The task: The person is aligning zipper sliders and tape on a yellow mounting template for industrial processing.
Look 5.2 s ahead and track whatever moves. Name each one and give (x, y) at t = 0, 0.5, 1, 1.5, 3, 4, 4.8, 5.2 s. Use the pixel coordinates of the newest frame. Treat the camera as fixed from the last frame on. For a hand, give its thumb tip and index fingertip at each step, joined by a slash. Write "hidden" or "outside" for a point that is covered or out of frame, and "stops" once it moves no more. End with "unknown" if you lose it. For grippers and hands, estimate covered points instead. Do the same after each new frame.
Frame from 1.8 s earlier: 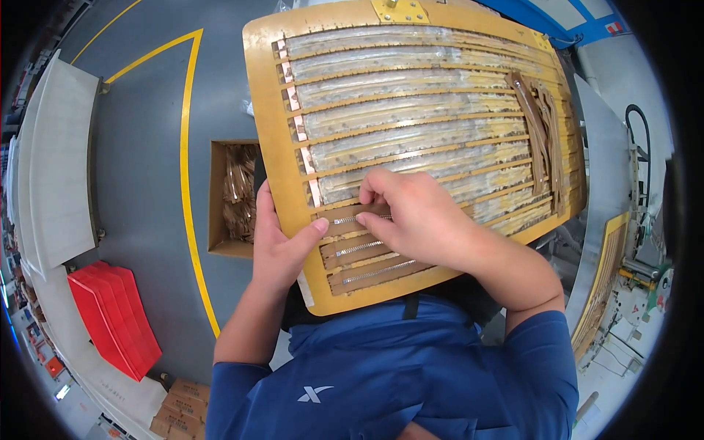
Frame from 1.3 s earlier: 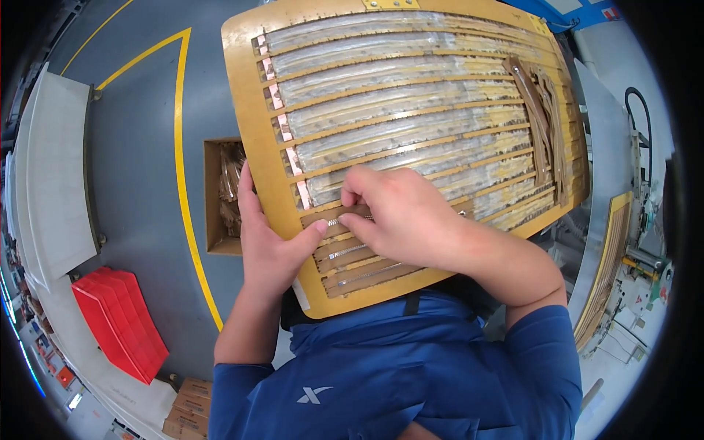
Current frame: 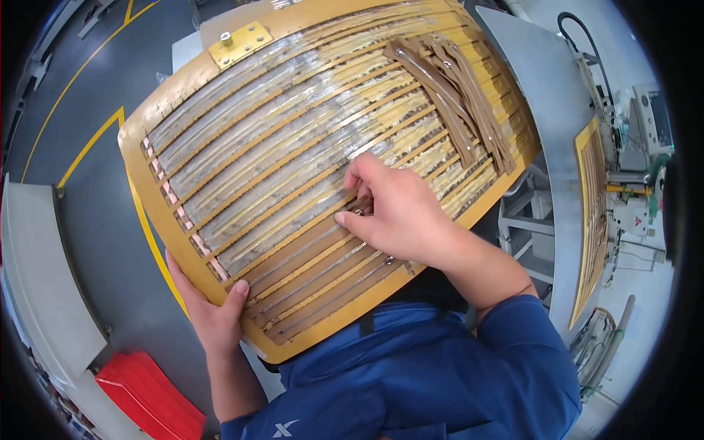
yellow slotted mounting template: (330, 170) (327, 165) (319, 175) (335, 158) (314, 162) (288, 181) (307, 172) (322, 169)
brown zipper with metal teeth: (308, 244) (305, 244) (304, 247) (309, 245) (311, 247) (291, 268) (309, 256) (312, 258)
brown zipper with metal teeth: hidden hidden hidden hidden (392, 154) (282, 234) (293, 227) (297, 225)
left hand: (242, 283)/(175, 244) (236, 285)/(168, 249) (236, 284)/(168, 253) (244, 289)/(173, 249) (256, 286)/(182, 252) (235, 270)/(176, 232) stops
right hand: (345, 217)/(356, 187) (343, 217)/(354, 189) (295, 313)/(260, 288) (380, 234)/(365, 218) (383, 191)/(380, 182) (253, 263)/(269, 248) (333, 198)/(357, 182) (334, 197)/(358, 186)

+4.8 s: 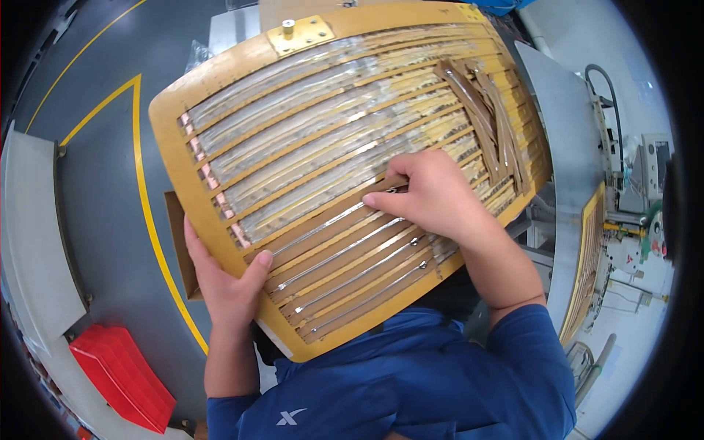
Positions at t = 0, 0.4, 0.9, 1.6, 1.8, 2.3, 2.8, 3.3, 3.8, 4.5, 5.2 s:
yellow slotted mounting template: (352, 170) (362, 170) (358, 169) (368, 167) (377, 161) (383, 149) (378, 151) (376, 157) (352, 171) (342, 176) (340, 175)
brown zipper with metal teeth: (332, 221) (335, 220) (333, 220) (334, 221) (320, 225) (313, 220) (317, 221) (318, 225) (327, 232) (312, 246) (307, 248)
brown zipper with metal teeth: hidden hidden hidden hidden hidden (493, 120) (512, 129) (541, 99) (329, 186) (309, 210) (313, 212)
left hand: (265, 254)/(194, 208) (259, 253)/(192, 209) (255, 253)/(191, 212) (263, 251)/(193, 207) (259, 262)/(187, 213) (256, 259)/(188, 208) (261, 259)/(191, 205) (261, 261)/(189, 208) (271, 256)/(204, 210) (248, 233)/(197, 188) (253, 241)/(196, 187)
right hand: (375, 200)/(398, 188) (377, 199)/(397, 192) (376, 203)/(393, 190) (398, 223)/(391, 201) (424, 180)/(431, 173) (497, 154)/(503, 143) (526, 143)/(514, 131) (566, 81)/(569, 90) (329, 201)/(322, 189) (268, 229)/(270, 202) (263, 229)/(271, 209)

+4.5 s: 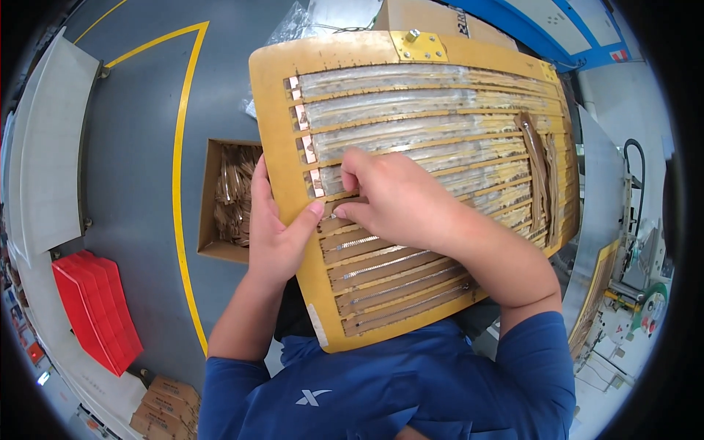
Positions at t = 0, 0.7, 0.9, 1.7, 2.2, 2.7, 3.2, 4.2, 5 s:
yellow slotted mounting template: (427, 181) (425, 180) (425, 181) (428, 178) (434, 174) (436, 173) (428, 177) (444, 167) (445, 164)
brown zipper with metal teeth: (398, 261) (401, 261) (401, 261) (407, 257) (400, 259) (400, 256) (387, 271) (381, 252) (381, 249)
brown zipper with metal teeth: (380, 238) (374, 238) (375, 238) (397, 230) (392, 231) (393, 229) (358, 251) (373, 226) (374, 222)
brown zipper with metal teeth: (391, 203) (392, 206) (392, 206) (395, 202) (398, 199) (400, 198) (396, 199) (370, 196) (371, 194)
left hand: (321, 207)/(275, 147) (324, 217)/(276, 146) (321, 216)/(274, 148) (325, 212)/(263, 144) (320, 207)/(260, 145) (321, 209)/(264, 145) (319, 210)/(261, 148) (301, 211)/(252, 151) (304, 209)/(257, 149)
right hand: (343, 209)/(354, 185) (338, 208)/(353, 192) (335, 209)/(352, 193) (443, 194)/(453, 170) (438, 189)/(453, 165) (437, 185)/(452, 165) (369, 253)/(352, 218) (514, 183)/(519, 175) (550, 216)/(557, 204)

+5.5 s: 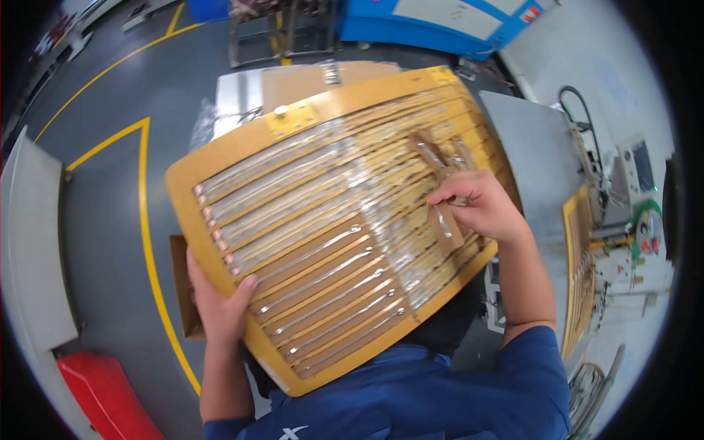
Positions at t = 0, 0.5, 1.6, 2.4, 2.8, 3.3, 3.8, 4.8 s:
yellow slotted mounting template: (339, 220) (325, 231) (320, 230) (329, 224) (336, 218) (337, 218) (343, 215) (352, 210)
brown zipper with metal teeth: (305, 256) (296, 266) (287, 272) (304, 261) (304, 262) (303, 262) (300, 262) (294, 262)
brown zipper with metal teeth: (445, 214) (289, 242) (294, 240) (294, 233) (297, 234) (297, 233) (297, 233) (285, 238)
left hand: (249, 279)/(197, 238) (217, 267)/(197, 237) (238, 256)/(199, 217) (241, 255)/(201, 219) (235, 258)/(196, 223) (235, 258)/(196, 222) unknown
right hand: (446, 209)/(429, 198) (262, 254)/(270, 246) (261, 253)/(277, 244) (333, 213)/(355, 203) (327, 215)/(354, 209) (329, 213)/(352, 207) (329, 214)/(356, 207) (372, 218)/(367, 203)

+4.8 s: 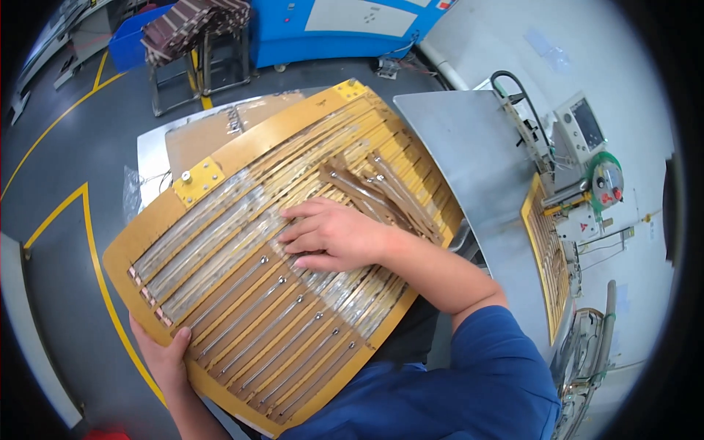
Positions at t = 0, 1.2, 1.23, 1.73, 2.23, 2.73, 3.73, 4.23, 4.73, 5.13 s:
yellow slotted mounting template: (286, 251) (280, 254) (280, 256) (261, 278) (257, 284) (256, 281) (270, 260) (269, 256) (270, 257) (265, 263)
brown zipper with metal teeth: (280, 351) (282, 348) (285, 349) (283, 350) (283, 353) (284, 354) (280, 336) (276, 350) stops
brown zipper with metal teeth: hidden (410, 198) (407, 202) (215, 281) (211, 280) (215, 276) stops
left hand: (184, 331)/(137, 298) (186, 328)/(143, 292) (188, 328)/(145, 290) (193, 324)/(148, 288) (169, 306)/(135, 280) (174, 303)/(134, 276) (171, 308)/(131, 279) stops
right hand: (302, 260)/(295, 246) (422, 201)/(410, 198) (414, 200)/(402, 197) (200, 288)/(206, 279) (185, 299)/(197, 287) (185, 298)/(196, 287) (242, 246)/(262, 230) (242, 247)/(262, 230) (228, 305)/(208, 289) (285, 247)/(276, 236)

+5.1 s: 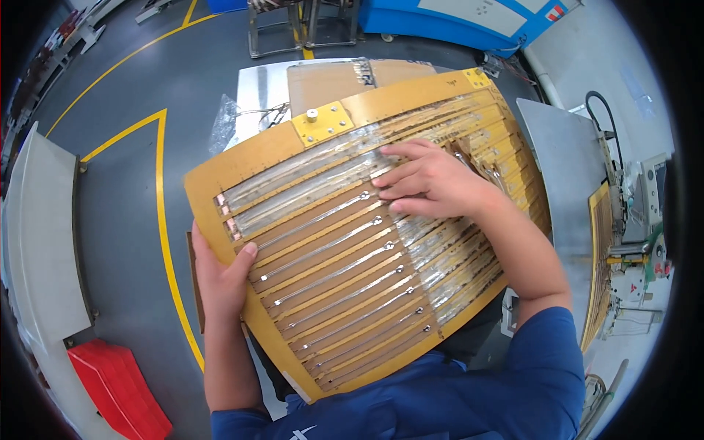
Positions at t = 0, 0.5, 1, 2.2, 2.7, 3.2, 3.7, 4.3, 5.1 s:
yellow slotted mounting template: (368, 223) (371, 224) (377, 221) (383, 217) (373, 226) (362, 236) (358, 234) (366, 228) (368, 221)
brown zipper with metal teeth: (321, 247) (296, 264) (320, 247) (316, 242) (322, 244) stops
brown zipper with metal teeth: hidden hidden hidden (532, 197) (477, 156) (291, 203) (295, 201) (301, 194) (303, 197)
left hand: (250, 247)/(210, 207) (250, 244)/(211, 207) (251, 247)/(210, 210) (247, 243)/(211, 206) (255, 247)/(214, 205) (216, 220)/(207, 202) (238, 215)/(205, 184) (247, 219)/(207, 180) (239, 221)/(205, 183)
right hand: (396, 213)/(389, 200) (297, 261)/(277, 248) (371, 212)/(370, 202) (542, 200)/(536, 189) (477, 179)/(471, 168) (271, 210)/(288, 205) (275, 207)/(291, 200) (339, 175)/(361, 169) (336, 177)/(364, 171)

